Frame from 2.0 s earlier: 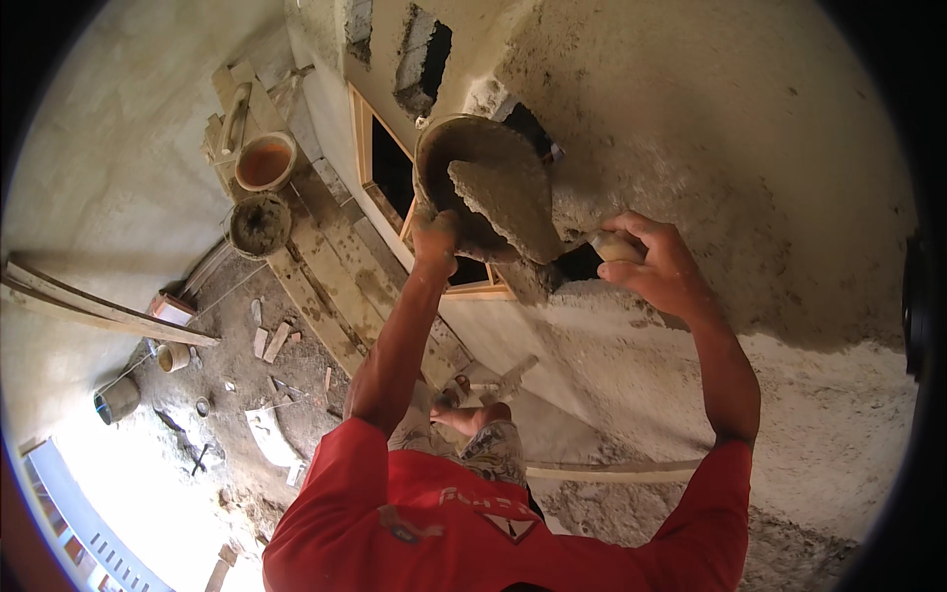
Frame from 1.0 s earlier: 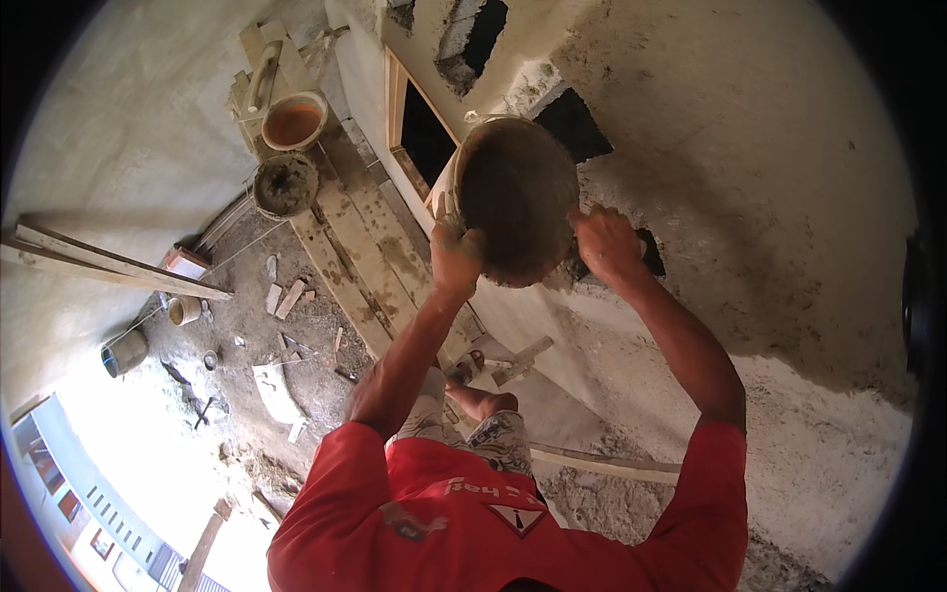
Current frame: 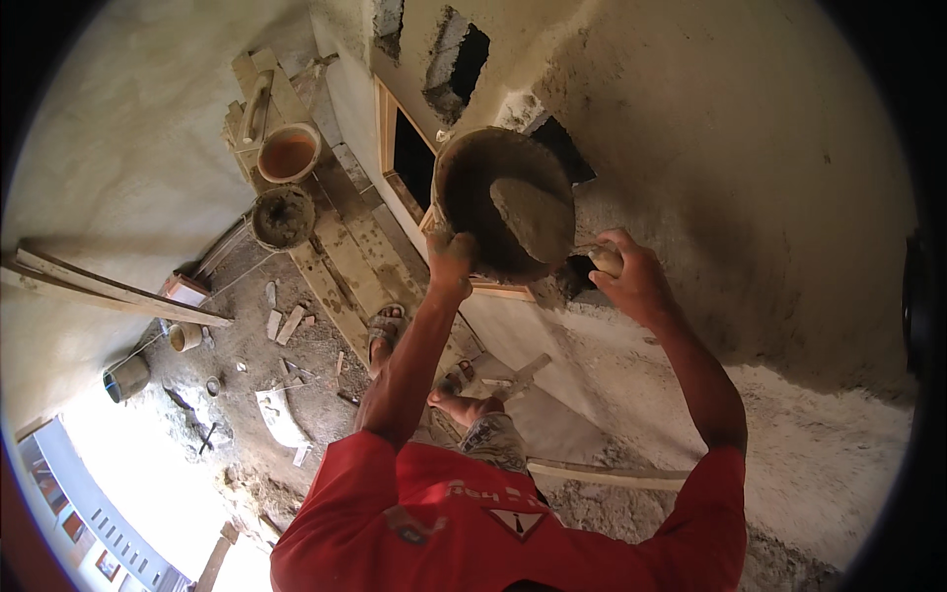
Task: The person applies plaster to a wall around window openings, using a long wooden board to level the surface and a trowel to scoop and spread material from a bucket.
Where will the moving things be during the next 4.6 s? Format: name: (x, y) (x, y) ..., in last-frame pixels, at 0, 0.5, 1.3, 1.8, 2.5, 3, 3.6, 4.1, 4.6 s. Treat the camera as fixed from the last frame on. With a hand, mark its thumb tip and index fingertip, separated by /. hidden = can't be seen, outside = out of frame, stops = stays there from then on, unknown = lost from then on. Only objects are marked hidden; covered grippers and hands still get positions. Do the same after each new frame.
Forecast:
plaster-coated bucket: (502, 204) (508, 170) (499, 172) (485, 156) (455, 159) (493, 173) (501, 167) (462, 152) (482, 170)
wooden-handled trowel: (550, 232) (636, 155) (530, 216) (516, 190) (699, 75) (548, 178) (518, 201) (545, 149) (634, 129)
left hand: (453, 236)/(464, 246) (474, 189)/(476, 183) (467, 199)/(455, 156) (447, 190)/(448, 159) (414, 187)/(416, 181) (452, 208)/(445, 165) (451, 193)/(458, 192) (416, 190)/(418, 163) (434, 197)/(438, 182)
right hand: (597, 270)/(602, 240) (652, 188)/(663, 171) (550, 242)/(544, 222) (550, 223)/(555, 197) (700, 99)/(716, 101) (572, 210)/(568, 188) (554, 242)/(554, 214) (632, 193)/(622, 145) (689, 189)/(681, 148)

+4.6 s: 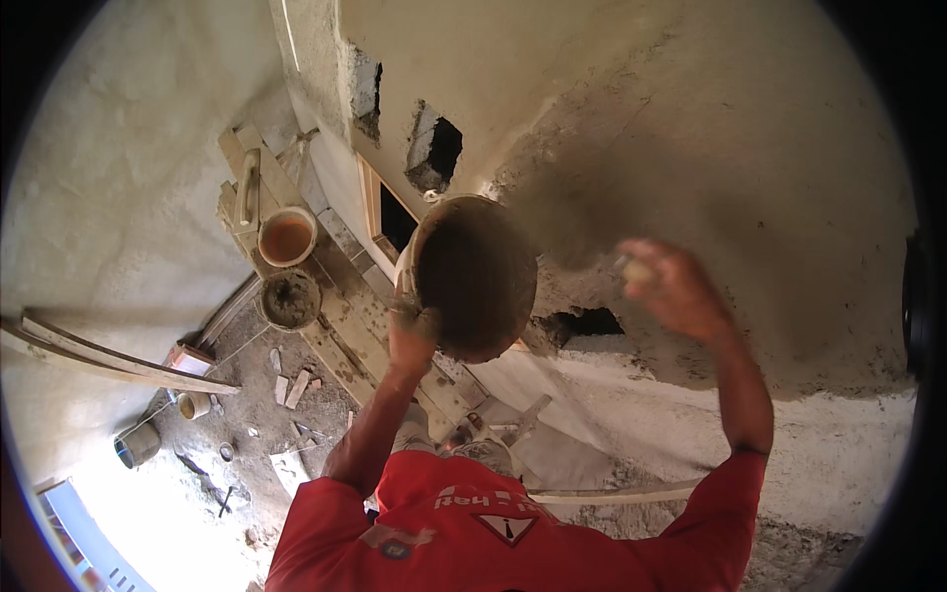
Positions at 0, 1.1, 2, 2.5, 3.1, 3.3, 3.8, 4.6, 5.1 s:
plaster-coated bucket: (469, 278) (520, 274) (475, 295) (621, 412) (632, 429) (616, 425) (599, 435) (628, 439) (629, 441)
wooden-handled trowel: (584, 240) (546, 292) (731, 197) (630, 393) (636, 432) (646, 434) (711, 415) (633, 448) (638, 439)
left hand: (434, 306)/(435, 292) (469, 302)/(467, 269) (428, 343)/(429, 294) (586, 428)/(598, 419) (594, 449)/(596, 458) (580, 446)/(581, 456) (565, 456)/(565, 466) (594, 466)/(596, 431) (595, 472)/(598, 444)
right hand: (630, 284)/(624, 247) (589, 324)/(589, 295) (755, 254)/(755, 225) (644, 423)/(645, 412) (656, 455)/(660, 436) (667, 459)/(671, 440) (728, 442)/(731, 429) (643, 461)/(643, 446) (661, 458)/(664, 439)

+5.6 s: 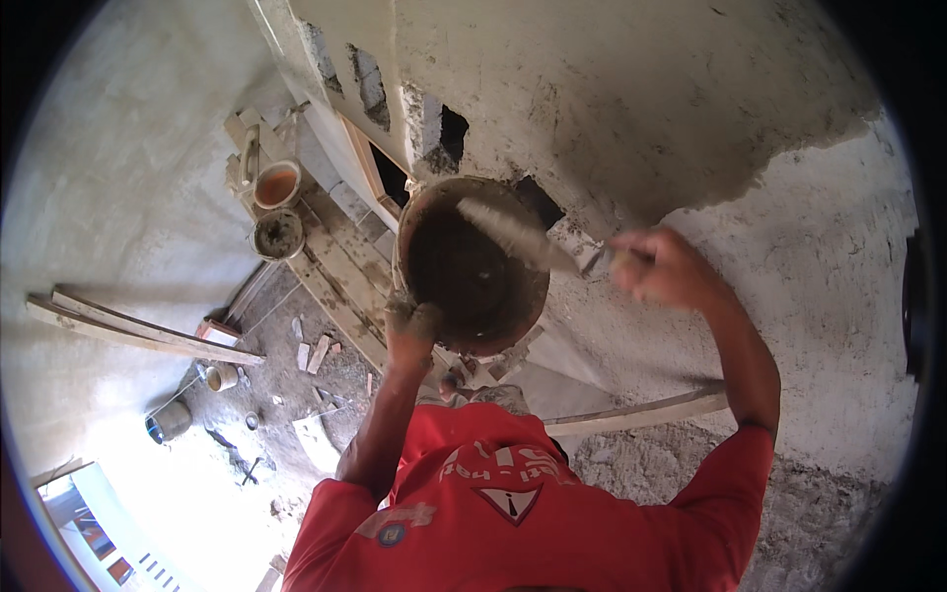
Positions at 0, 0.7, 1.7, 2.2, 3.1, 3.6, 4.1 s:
plaster-coated bucket: (472, 266) (513, 254) (447, 238) (454, 248) (545, 265) (532, 252) (541, 244)
wooden-handled trowel: (550, 249) (559, 232) (501, 237) (635, 148) (547, 281) (600, 263) (747, 218)
left hand: (433, 306)/(435, 309) (468, 293)/(463, 251) (415, 287)/(408, 261) (420, 292)/(414, 264) (489, 295)/(495, 255) (478, 275)/(486, 269) (485, 264)/(497, 239)
right hand: (623, 262)/(626, 251) (582, 273)/(584, 262) (586, 260)/(569, 222) (664, 190)/(659, 158) (587, 315)/(587, 287) (669, 315)/(673, 275) (774, 278)/(781, 252)

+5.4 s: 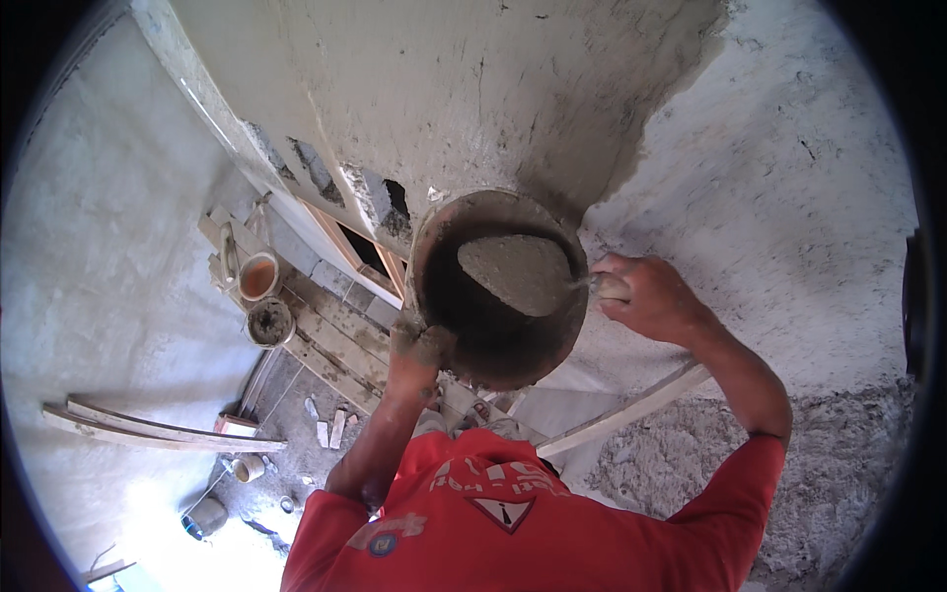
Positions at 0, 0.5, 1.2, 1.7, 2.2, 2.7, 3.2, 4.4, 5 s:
plaster-coated bucket: (497, 289) (489, 297) (515, 305) (509, 289) (490, 280) (496, 289) (511, 291) (468, 263) (483, 288)
wooden-handled trowel: (545, 278) (696, 173) (563, 288) (515, 299) (620, 240) (808, 62) (565, 268) (642, 134) (593, 271)
left hand: (443, 335)/(443, 326) (432, 339)/(438, 338) (465, 344)/(448, 288) (447, 333)/(448, 315) (435, 332)/(433, 327) (446, 335)/(449, 331) (473, 343)/(440, 274) (411, 331)/(410, 331) (432, 323)/(431, 317)
right hand: (606, 306)/(601, 273) (746, 208)/(745, 194) (590, 319)/(578, 298) (566, 324)/(558, 297) (720, 263)/(719, 230) (837, 122)/(831, 96) (595, 299)/(590, 280) (758, 170)/(744, 132) (674, 260)/(658, 231)

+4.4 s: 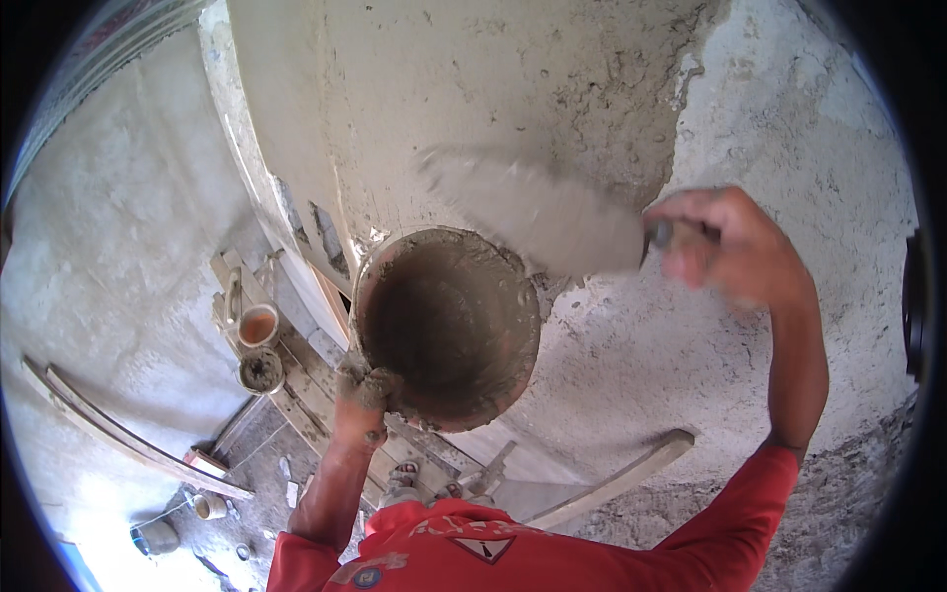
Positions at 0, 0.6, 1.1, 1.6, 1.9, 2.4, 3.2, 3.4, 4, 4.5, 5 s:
plaster-coated bucket: (445, 329) (457, 354) (454, 363) (462, 365) (467, 351) (450, 338) (461, 343) (465, 338) (441, 328) (394, 314) (404, 331)
wooden-handled trowel: (577, 225) (551, 345) (501, 350) (461, 393) (487, 361) (574, 285) (555, 342) (534, 326) (465, 351) (460, 236) outside
left hand: (391, 378)/(390, 377) (410, 376)/(410, 373) (408, 386)/(409, 366) (414, 388)/(415, 369) (414, 385)/(416, 389) (397, 379)/(402, 379) (407, 380)/(410, 351) (414, 371)/(408, 316) (406, 377)/(381, 321) (350, 368)/(342, 333) (356, 386)/(351, 352)
right hand: (672, 242)/(668, 214) (621, 335)/(609, 311) (509, 374)/(513, 379) (486, 416)/(482, 397) (534, 386)/(526, 362) (680, 307)/(674, 264) (630, 326)/(612, 300) (566, 345)/(552, 326) (476, 371)/(470, 345) (572, 242)/(568, 206) (792, 44)/(788, 34)

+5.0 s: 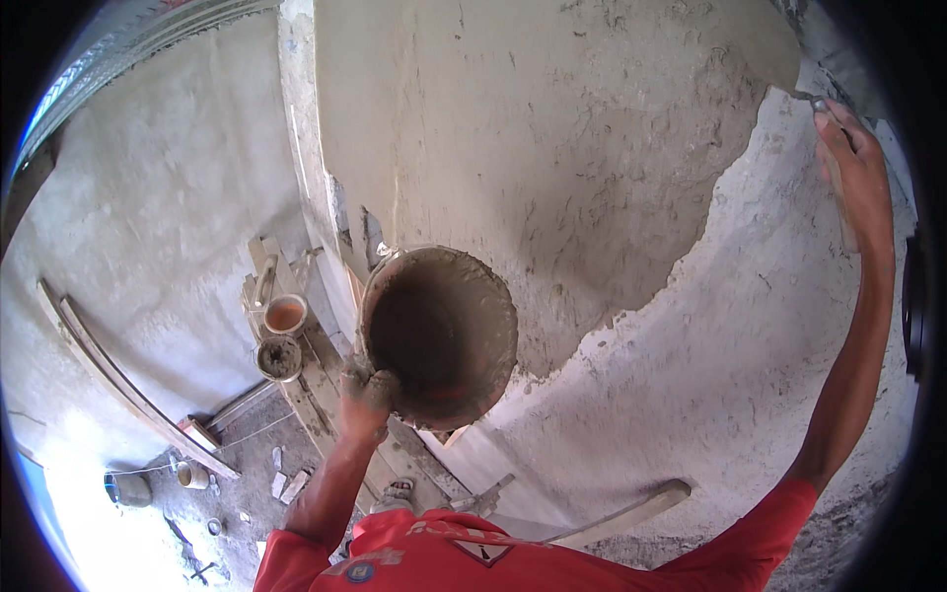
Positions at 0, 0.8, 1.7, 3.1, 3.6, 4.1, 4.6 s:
plaster-coated bucket: (438, 337) (463, 329) (414, 302) (444, 326) (462, 320) (478, 332) (487, 337)
wooden-handled trowel: (784, 77) (518, 328) (474, 232) (465, 343) (504, 308) (534, 317) (503, 375)
left hand: (384, 380)/(385, 348) (433, 380)/(412, 318) (370, 346)/(367, 317) (419, 381)/(392, 333) (409, 359)/(408, 317) (437, 363)/(424, 314) (454, 376)/(435, 321)
right hand: (804, 118)/(804, 108) (534, 356)/(525, 338) (555, 265)/(561, 226) (459, 374)/(470, 349) (518, 344)/(509, 317) (543, 342)/(544, 327) (511, 388)/(511, 369)

